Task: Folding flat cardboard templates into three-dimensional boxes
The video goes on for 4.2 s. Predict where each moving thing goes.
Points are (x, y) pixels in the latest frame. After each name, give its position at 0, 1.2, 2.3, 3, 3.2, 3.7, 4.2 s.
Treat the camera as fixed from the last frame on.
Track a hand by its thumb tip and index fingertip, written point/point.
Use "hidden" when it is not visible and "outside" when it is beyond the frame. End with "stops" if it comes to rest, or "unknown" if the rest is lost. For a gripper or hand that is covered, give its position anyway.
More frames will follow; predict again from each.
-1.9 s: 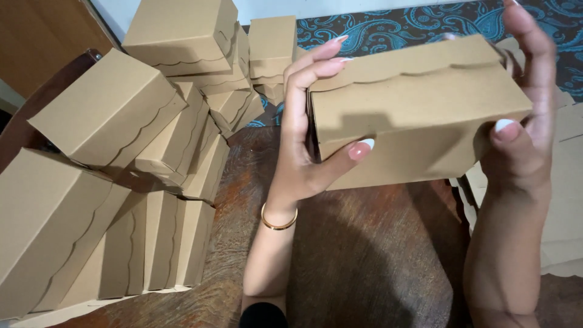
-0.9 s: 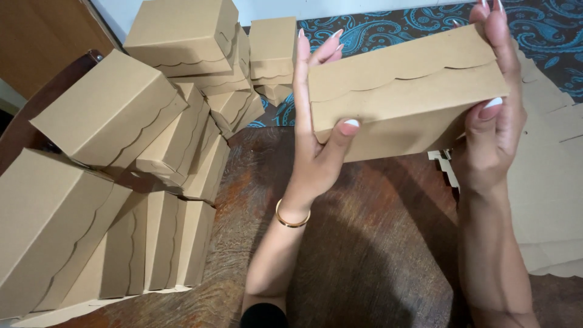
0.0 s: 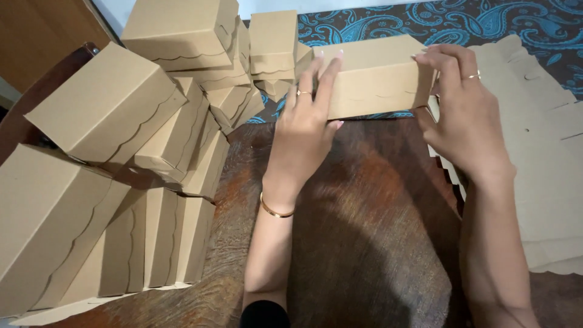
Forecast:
folded brown cardboard box: (373, 77) (286, 15) (277, 18) stops
left hand: (337, 125)/(338, 62) (277, 47)/(286, 1) unknown
right hand: (424, 108)/(423, 61) (429, 91)/(469, 44) (351, 324)/(328, 274) (355, 327)/(331, 276) (356, 325)/(331, 275) (356, 324)/(332, 275) (454, 158)/(481, 133)

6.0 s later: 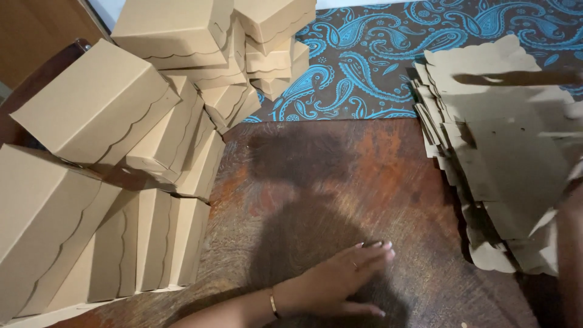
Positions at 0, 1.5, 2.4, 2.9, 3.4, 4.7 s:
scalloped cardboard box template: (567, 173) (356, 172) (357, 174) (357, 180) (358, 198) (355, 197)
left hand: (379, 313)/(390, 253) (327, 260)/(324, 213) (317, 240)/(313, 197) (319, 241)/(309, 205) (299, 210)/(295, 208) (297, 215)/(291, 194)
right hand: outside/(559, 160) (392, 262)/(385, 217) (394, 244)/(393, 202) (403, 237)/(402, 213) (414, 226)/(408, 213) (424, 216)/(423, 201)

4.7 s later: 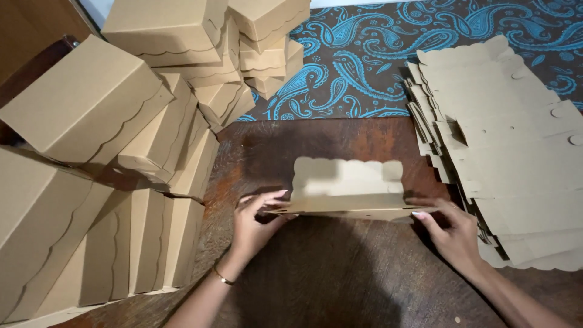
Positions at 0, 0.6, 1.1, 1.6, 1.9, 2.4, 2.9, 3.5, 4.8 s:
scalloped cardboard box template: (349, 198) (355, 205) (341, 201) (346, 208) (345, 234) (351, 197) (357, 196) (352, 186) (349, 168)
left hand: (291, 216)/(285, 196) (301, 230)/(288, 200) (299, 214)/(262, 173) (284, 233)/(316, 219) (286, 227)/(292, 230) (278, 200)/(261, 187) (288, 209)/(292, 205) (282, 213)/(282, 185) (321, 249)/(311, 198)
right hand: (417, 215)/(416, 201) (430, 212)/(448, 184) (377, 256)/(371, 208) (393, 246)/(393, 229) (395, 245)/(406, 198) (427, 200)/(430, 171) (422, 206)/(419, 202) (398, 240)/(402, 195) (401, 232)/(425, 180)

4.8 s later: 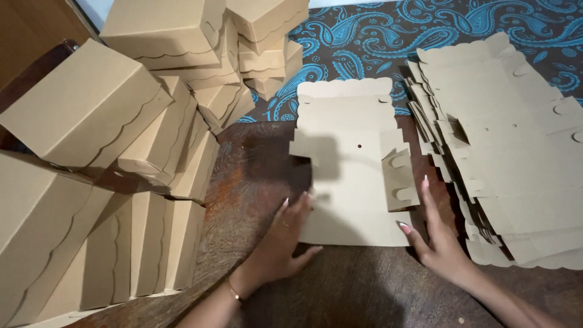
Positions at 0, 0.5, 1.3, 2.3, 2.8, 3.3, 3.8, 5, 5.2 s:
scalloped cardboard box template: (350, 169) (353, 170) (347, 174) (350, 198) (354, 206) (352, 210) (349, 223) (359, 243) (360, 245)
left hand: (322, 250)/(311, 199) (292, 227)/(299, 197) (327, 247)/(327, 210) (330, 256)/(329, 224) (329, 252)/(287, 194) (327, 252)/(331, 217) (318, 240)/(323, 241) (323, 229)/(322, 224) (326, 231)/(310, 192)
right hand: (403, 232)/(427, 180) (433, 234)/(428, 197) (394, 243)/(415, 195) (385, 251)/(373, 232) (379, 255)/(416, 182) (382, 247)/(369, 216) (389, 237)/(386, 229) (397, 221)/(396, 201) (383, 220)/(403, 175)

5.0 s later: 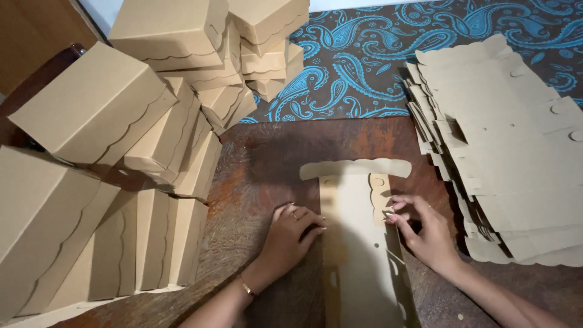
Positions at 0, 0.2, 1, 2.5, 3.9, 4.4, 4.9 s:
scalloped cardboard box template: (358, 241) (358, 243) (363, 238) (344, 194) (354, 177) (365, 171) (357, 183)
left hand: (322, 227)/(321, 223) (325, 230)/(309, 191) (330, 287)/(329, 234) (333, 285)/(343, 222) (346, 276)/(345, 224) (334, 246)/(341, 222) (332, 249)/(335, 238)
right hand: (396, 220)/(394, 200) (381, 219)/(401, 175) (402, 208)/(404, 201) (401, 240)/(397, 218) (392, 235)/(394, 209) (373, 266)/(369, 214) (388, 247)/(381, 233)

